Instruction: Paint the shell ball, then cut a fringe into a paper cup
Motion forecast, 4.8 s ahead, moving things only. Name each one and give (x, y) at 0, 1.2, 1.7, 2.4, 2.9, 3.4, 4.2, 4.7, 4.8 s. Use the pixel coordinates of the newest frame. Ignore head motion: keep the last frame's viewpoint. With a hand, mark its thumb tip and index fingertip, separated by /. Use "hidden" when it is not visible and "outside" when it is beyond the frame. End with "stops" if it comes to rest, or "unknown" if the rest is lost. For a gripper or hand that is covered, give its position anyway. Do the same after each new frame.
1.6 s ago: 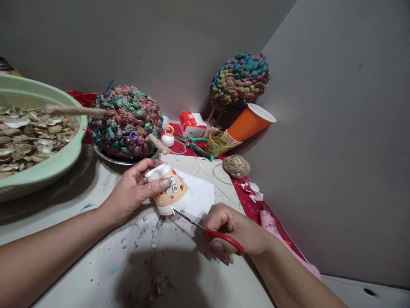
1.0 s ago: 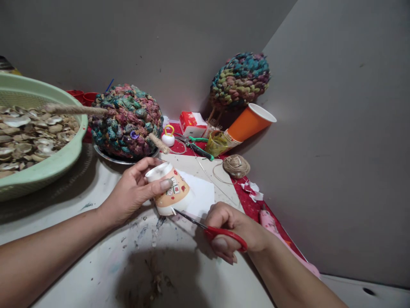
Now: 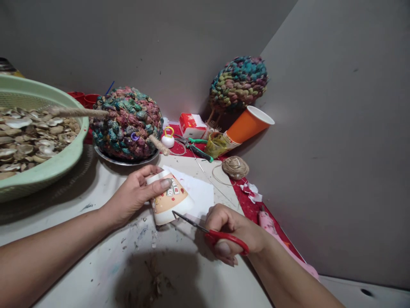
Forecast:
small printed paper cup: (168, 198) (160, 203) (159, 203) (156, 196) (158, 191) (162, 193) stops
red-handled scissors: (210, 233) (192, 234) (191, 234) (203, 228) (209, 239) (208, 237) stops
left hand: (173, 182)/(167, 175) (175, 184)/(165, 188) (174, 183)/(164, 188) (166, 173)/(162, 182) (159, 169)/(158, 171) (163, 171)/(160, 171) stops
right hand: (217, 251)/(224, 261) (201, 244)/(216, 248) (201, 242)/(212, 250) (197, 251)/(227, 246) (203, 263)/(222, 262) (203, 259)/(216, 263) (208, 257)/(218, 262) (208, 260)/(220, 260) (210, 261)/(219, 262)

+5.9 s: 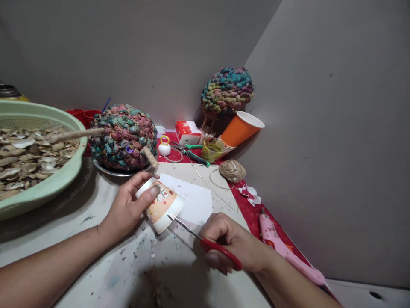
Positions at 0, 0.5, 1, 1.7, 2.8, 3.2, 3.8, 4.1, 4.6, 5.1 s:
left hand: (160, 187)/(158, 183) (162, 188)/(159, 184) (163, 190)/(160, 184) (155, 182)/(157, 178) (158, 184)/(156, 179) (158, 183)/(156, 178) (158, 185)/(157, 179) (159, 186)/(157, 179) (161, 189)/(159, 180) (161, 189)/(160, 175)
right hand: (204, 263)/(222, 268) (204, 266)/(218, 271) (201, 271)/(218, 272) (204, 278)/(217, 272) (210, 271)/(216, 272) (208, 269)/(218, 271) (210, 268)/(218, 271) (211, 268)/(220, 271) (206, 273)/(214, 272) (211, 269)/(224, 270)

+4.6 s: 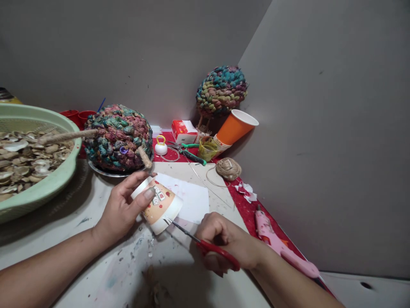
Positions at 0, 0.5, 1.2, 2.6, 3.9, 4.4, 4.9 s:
right hand: (201, 271)/(210, 270) (206, 266)/(220, 267) (210, 272)/(215, 269) (204, 268)/(213, 272) (208, 271)/(214, 277) (206, 269)/(215, 278) (204, 270)/(214, 278)

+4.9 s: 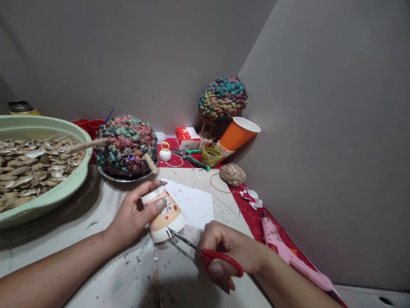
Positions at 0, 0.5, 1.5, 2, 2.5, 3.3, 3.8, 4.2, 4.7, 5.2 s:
small printed paper cup: (163, 213) (160, 211) (158, 212) (158, 215) (157, 214) (158, 211) (158, 211) (158, 213) (158, 211) (160, 200)
red-handled scissors: (204, 252) (202, 249) (193, 245) (191, 247) (189, 246) (191, 243) (190, 242) (189, 243) (200, 231) (206, 239)
left hand: (165, 198)/(163, 186) (165, 192)/(166, 191) (167, 194)/(164, 195) (169, 196)/(163, 195) (168, 196)/(162, 197) (167, 192)/(163, 195) (166, 191)/(162, 195) (168, 193)/(162, 195) (166, 191)/(162, 193) (157, 185)/(154, 178)
right hand: (209, 273)/(219, 284) (196, 276)/(218, 271) (195, 255)/(208, 260) (196, 255)/(207, 262) (197, 254)/(205, 260) (201, 255)/(214, 263) (195, 254)/(208, 258) (198, 252)/(206, 258) (196, 243)/(221, 253) (200, 265)/(221, 264)

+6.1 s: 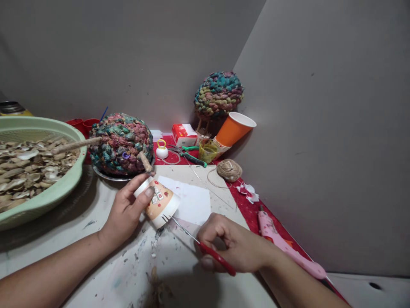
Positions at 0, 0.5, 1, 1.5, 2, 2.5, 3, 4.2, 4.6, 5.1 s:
small printed paper cup: (158, 201) (158, 202) (158, 203) (157, 202) (158, 205) (160, 208) (160, 204) (162, 192) stops
left hand: (154, 186)/(153, 176) (155, 188)/(153, 178) (156, 188)/(155, 179) (155, 188)/(153, 179) (155, 190)/(154, 180) (159, 194)/(157, 182) (160, 189)/(159, 178) (161, 190)/(167, 185) stops
right hand: (197, 275)/(224, 261) (195, 274)/(222, 261) (196, 275)/(224, 260) (196, 271)/(224, 261) (196, 274)/(219, 264) (195, 276)/(221, 268) (195, 266)/(221, 264) (190, 267)/(211, 261) (191, 263)/(213, 261) (192, 264)/(219, 259)

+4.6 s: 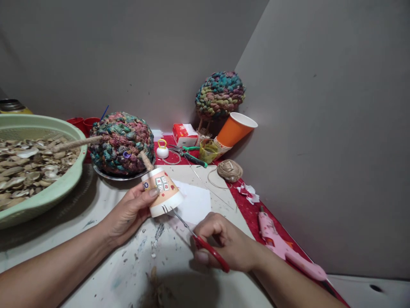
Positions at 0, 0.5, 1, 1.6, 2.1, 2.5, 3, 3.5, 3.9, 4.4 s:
small printed paper cup: (161, 192) (162, 191) (164, 193) (164, 195) (164, 196) (163, 197) (157, 197) (156, 200) (156, 203) (157, 203)
red-handled scissors: (198, 239) (198, 237) (199, 238) (198, 240) (199, 239) (199, 240) (203, 246) (189, 238) stops
left hand: (160, 190)/(165, 185) (161, 190)/(166, 184) (162, 193)/(167, 184) (162, 191)/(168, 185) (162, 195)/(167, 186) (165, 195)/(168, 186) (160, 187)/(168, 192) (165, 191)/(173, 191) (167, 193)/(174, 191) (168, 195)/(174, 189)
right hand: (191, 263)/(214, 261) (193, 264)/(220, 260) (194, 263)/(214, 262) (192, 265)/(212, 267) (197, 267)/(223, 259) (199, 264)/(220, 265) (197, 270)/(222, 260) (190, 248)/(206, 253) (188, 244)/(202, 252) (188, 244)/(202, 251)

